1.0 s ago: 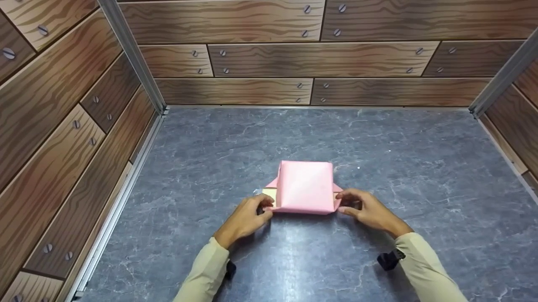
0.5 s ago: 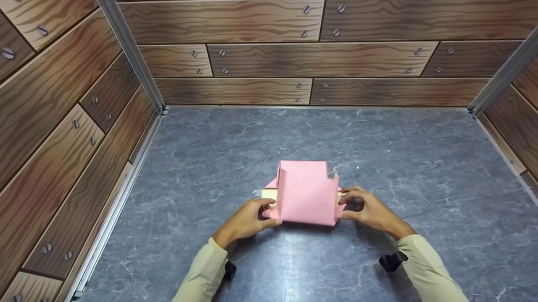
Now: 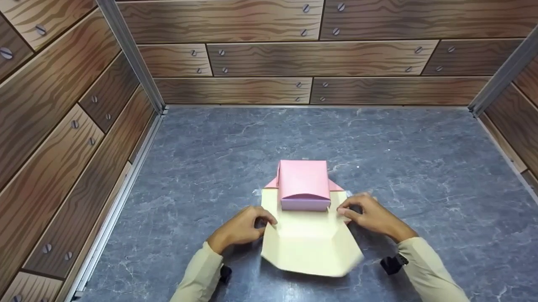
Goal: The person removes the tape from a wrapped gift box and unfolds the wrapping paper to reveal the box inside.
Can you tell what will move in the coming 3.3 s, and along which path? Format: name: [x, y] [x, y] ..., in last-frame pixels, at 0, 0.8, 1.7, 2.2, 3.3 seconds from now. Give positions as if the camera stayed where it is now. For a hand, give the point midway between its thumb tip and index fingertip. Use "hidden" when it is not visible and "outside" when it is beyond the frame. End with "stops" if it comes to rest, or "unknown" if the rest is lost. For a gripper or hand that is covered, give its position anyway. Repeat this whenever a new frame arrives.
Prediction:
left hand: [279, 229] [287, 237] [304, 207] [296, 176] [290, 156]
right hand: [343, 215] [336, 229] [331, 206] [330, 182] [330, 165]

